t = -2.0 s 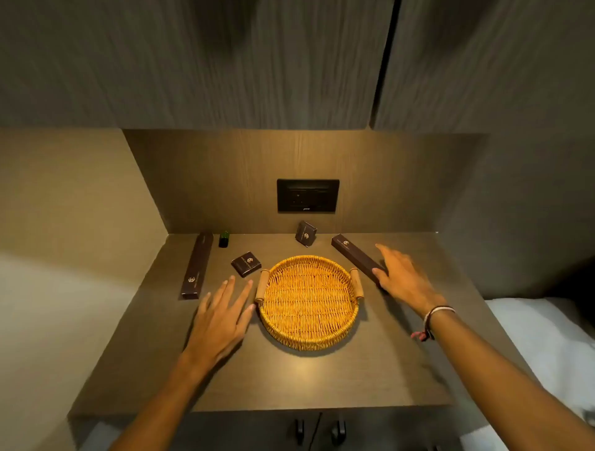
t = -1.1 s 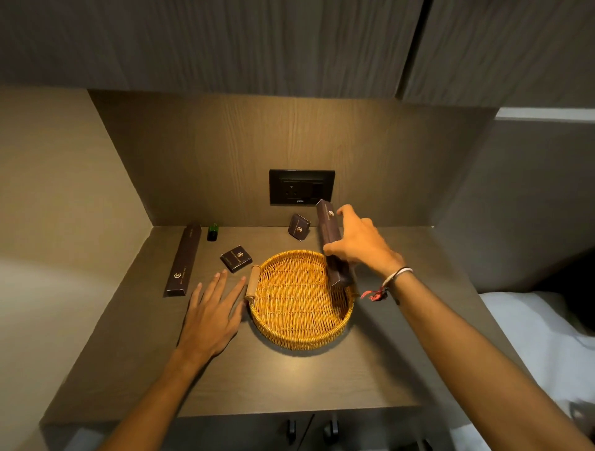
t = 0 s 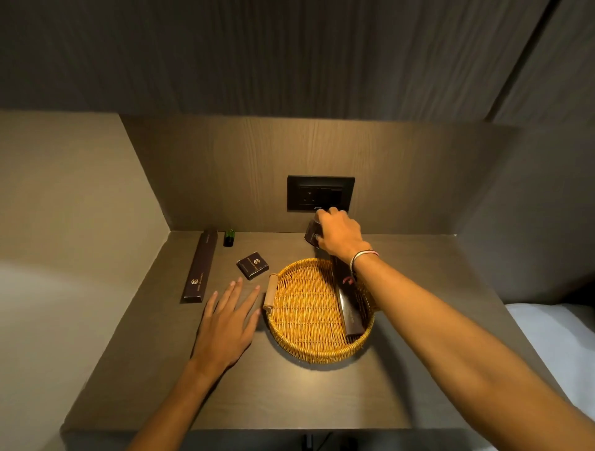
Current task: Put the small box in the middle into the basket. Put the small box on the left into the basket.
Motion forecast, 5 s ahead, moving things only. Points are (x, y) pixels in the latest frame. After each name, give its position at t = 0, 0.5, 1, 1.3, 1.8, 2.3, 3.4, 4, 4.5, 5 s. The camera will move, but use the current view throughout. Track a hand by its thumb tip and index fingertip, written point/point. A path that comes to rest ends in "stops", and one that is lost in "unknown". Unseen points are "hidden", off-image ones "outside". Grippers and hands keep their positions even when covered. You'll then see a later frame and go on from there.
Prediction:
small square brown box: (314, 233) (307, 229) (320, 302) (324, 320) (325, 333) stops
small square brown box: (252, 265) (252, 265) (252, 265) (252, 265) (252, 265) (252, 265) (257, 262) (315, 295) (320, 309) (320, 309)
left hand: (257, 309)/(255, 285) (255, 308)/(254, 285) (256, 306)/(254, 286) (255, 307)/(254, 287) (256, 307)/(254, 286) (255, 305)/(255, 285) (251, 309)/(249, 289) (250, 308)/(248, 288) (250, 307)/(249, 287) (245, 320)/(243, 292)
right hand: (319, 239)/(321, 217) (309, 224)/(311, 215) (319, 292)/(319, 285) (329, 303)/(330, 299) (327, 318)/(321, 310) (324, 259)/(334, 242) (266, 273)/(257, 252) (324, 312)/(318, 282) (304, 286)/(299, 268) (264, 242)/(242, 233)

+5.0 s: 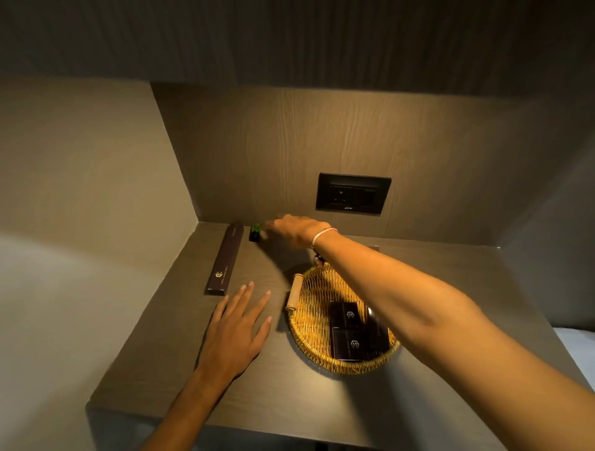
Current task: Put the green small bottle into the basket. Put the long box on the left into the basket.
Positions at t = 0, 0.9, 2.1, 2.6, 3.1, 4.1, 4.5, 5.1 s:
small green bottle: (255, 232) (301, 231) (340, 264) (341, 267) stops
long dark brown box: (225, 259) (225, 259) (225, 259) (225, 259) (227, 254) (318, 258) (320, 281) (320, 287)
left hand: (267, 318)/(266, 290) (267, 317)/(266, 290) (275, 308)/(270, 279) (275, 307)/(270, 279) (246, 277)/(246, 267) (329, 274)/(322, 254) (337, 300)/(329, 276) (317, 283)/(299, 274)
right hand: (291, 240)/(269, 229) (302, 242)/(304, 226) (340, 272)/(337, 258) (341, 253)/(344, 251) (425, 278)/(427, 261) (419, 289)/(425, 270) stops

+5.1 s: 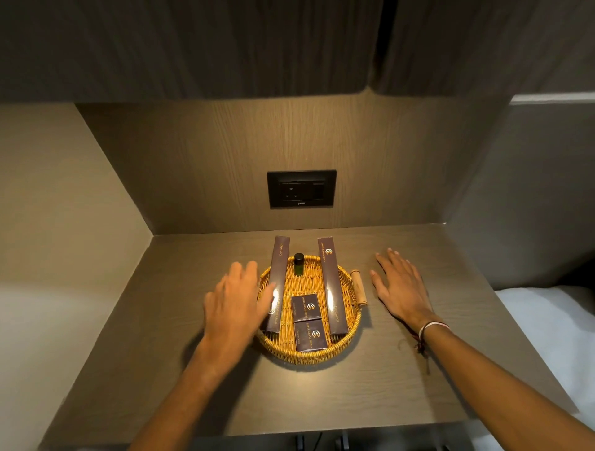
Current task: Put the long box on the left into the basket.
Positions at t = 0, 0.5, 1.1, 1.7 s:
long dark brown box: (333, 285) (332, 286) (332, 297) (333, 292)
small square brown box: (311, 336) (310, 336) (311, 348) (310, 341)
round wicker basket: (307, 310) (305, 310) (305, 321) (305, 314)
left hand: (272, 280)/(254, 275) (263, 274)/(263, 289) (261, 284)/(262, 300) (261, 280)/(263, 292)
right hand: (373, 271)/(378, 256) (340, 266)/(350, 279) (346, 277)/(349, 291) (345, 271)/(351, 286)

